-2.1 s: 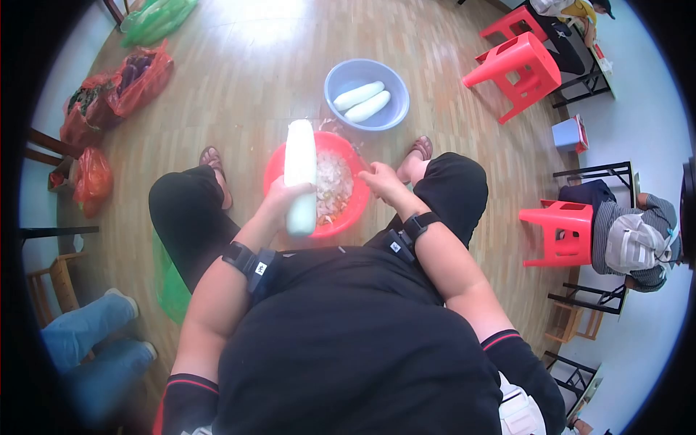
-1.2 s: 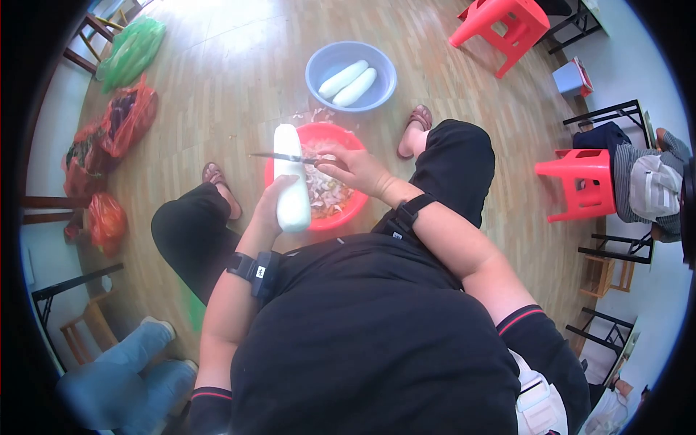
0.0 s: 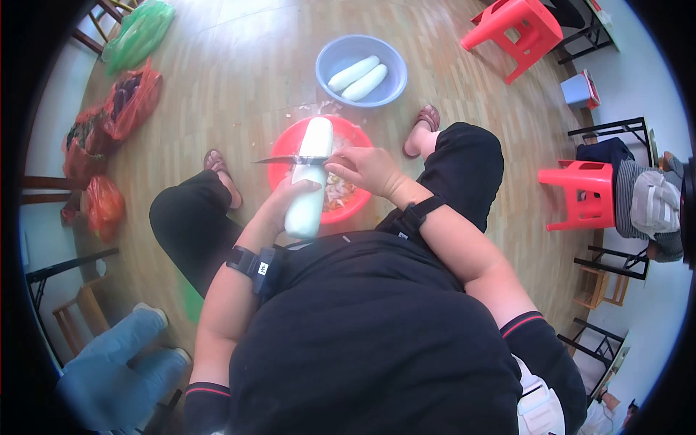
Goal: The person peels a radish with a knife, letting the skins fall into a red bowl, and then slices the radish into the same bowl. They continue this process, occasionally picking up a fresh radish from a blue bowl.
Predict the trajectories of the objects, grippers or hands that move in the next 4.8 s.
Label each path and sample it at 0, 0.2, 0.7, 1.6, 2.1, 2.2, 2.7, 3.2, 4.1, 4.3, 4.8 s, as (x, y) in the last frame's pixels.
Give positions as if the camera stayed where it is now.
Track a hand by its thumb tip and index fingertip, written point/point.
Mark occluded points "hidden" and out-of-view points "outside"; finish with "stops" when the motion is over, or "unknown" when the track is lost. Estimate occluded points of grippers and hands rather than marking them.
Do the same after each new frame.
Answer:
small knife: (306, 161) (304, 163) (304, 160) (308, 149) (309, 152) (302, 163) (310, 147) (306, 149) (306, 153) (324, 132) (307, 151)
left hand: (315, 186)/(320, 179) (315, 186)/(318, 176) (318, 192)/(317, 176) (312, 194)/(311, 176) (311, 195)/(309, 175) (311, 195)/(309, 177) (312, 199)/(303, 177) stops
right hand: (332, 168)/(336, 162) (330, 171)/(335, 164) (332, 169)/(338, 162) (333, 160)/(338, 155) (333, 161)/(341, 159) (327, 170)/(335, 165) (332, 159)/(342, 157) (329, 161)/(338, 155) (332, 160)/(337, 154) (347, 146)/(351, 142) (330, 161)/(335, 157)

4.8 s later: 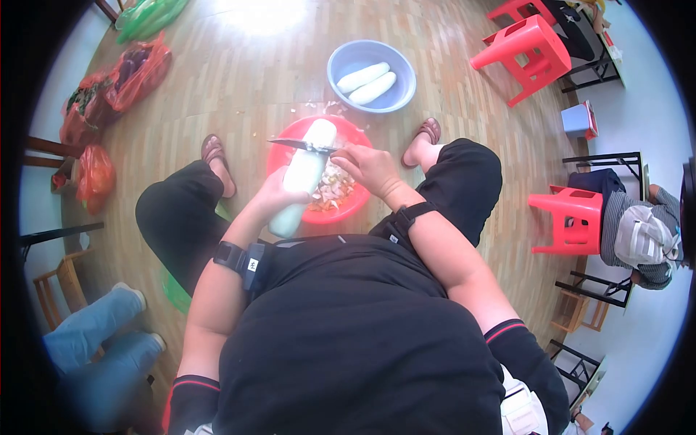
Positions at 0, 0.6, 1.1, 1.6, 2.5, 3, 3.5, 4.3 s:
small knife: (314, 148) (320, 144) (331, 130) (337, 121) (313, 149) (321, 139) (308, 152) (307, 153)
left hand: (309, 198)/(305, 175) (309, 199)/(305, 175) (309, 202)/(305, 174) (309, 204)/(305, 173) (302, 202)/(291, 176) stops
right hand: (337, 161)/(341, 158) (341, 158)/(346, 155) (350, 146)/(358, 144) (354, 142)/(362, 143) (334, 161)/(344, 160) (336, 156)/(347, 154) (324, 167)/(336, 164) (329, 165)/(334, 160)

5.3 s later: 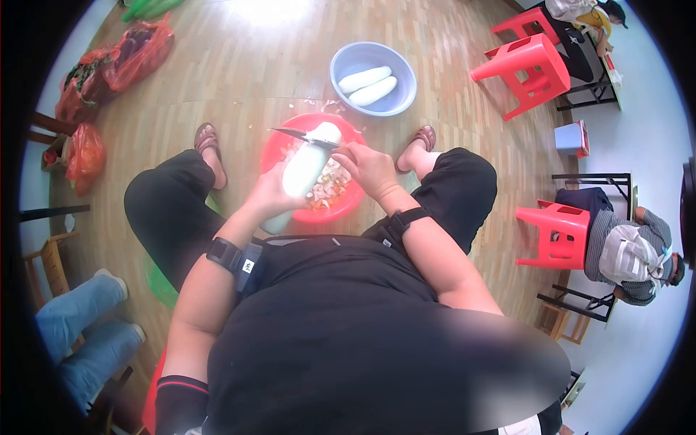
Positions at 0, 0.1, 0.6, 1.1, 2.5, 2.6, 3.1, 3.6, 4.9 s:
small knife: (318, 141) (317, 142) (320, 137) (341, 123) (355, 137) (352, 133) (309, 147) (316, 141) (347, 147)
right hand: (337, 157)/(345, 152) (337, 156)/(344, 151) (340, 153)/(347, 152) (355, 142)/(363, 149) (357, 145)/(365, 158) (357, 144)/(362, 159) (328, 162)/(332, 159) (334, 156)/(341, 152) (350, 152)/(350, 166)

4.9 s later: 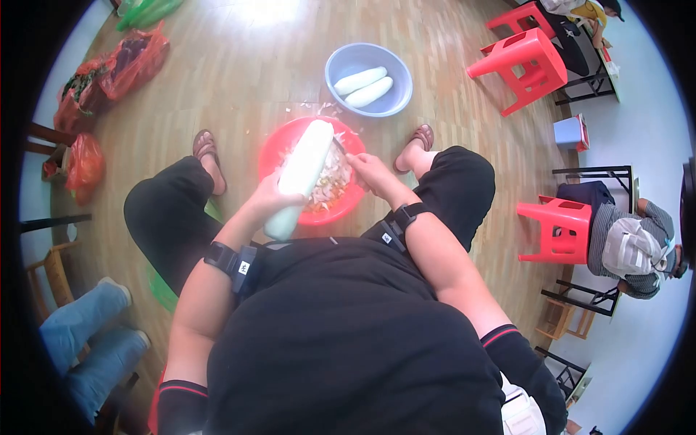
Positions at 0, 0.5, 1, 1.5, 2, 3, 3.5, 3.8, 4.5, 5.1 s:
long white radish: (300, 176) (302, 178) (294, 161) (291, 163) (294, 168) (297, 174) (299, 176) (292, 174) stops
small knife: (343, 149) (348, 147) (344, 122) (295, 158) (305, 147) (305, 151) (319, 138) (294, 169) stops
left hand: (306, 200)/(299, 178) (308, 204)/(302, 179) (299, 177)/(304, 165) (296, 175)/(304, 167) (301, 182)/(306, 171) (304, 195)/(302, 171) stops
right hand: (346, 154)/(347, 168) (347, 158)/(357, 152) (346, 149)/(351, 142) (316, 176)/(319, 145) (324, 162)/(335, 139) (323, 165)/(336, 135) (333, 156)/(351, 130) (311, 181)/(319, 142) (311, 180)/(323, 139) (306, 184)/(316, 142)

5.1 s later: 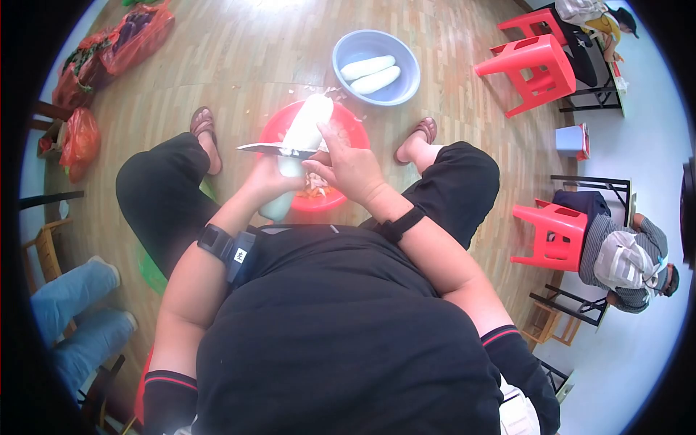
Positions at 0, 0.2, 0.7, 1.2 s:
small knife: (291, 151) (295, 148) (309, 135) (314, 131)
right hand: (308, 168)/(323, 125) (312, 165)/(328, 124) (323, 150)/(343, 109) (328, 147)/(348, 109)

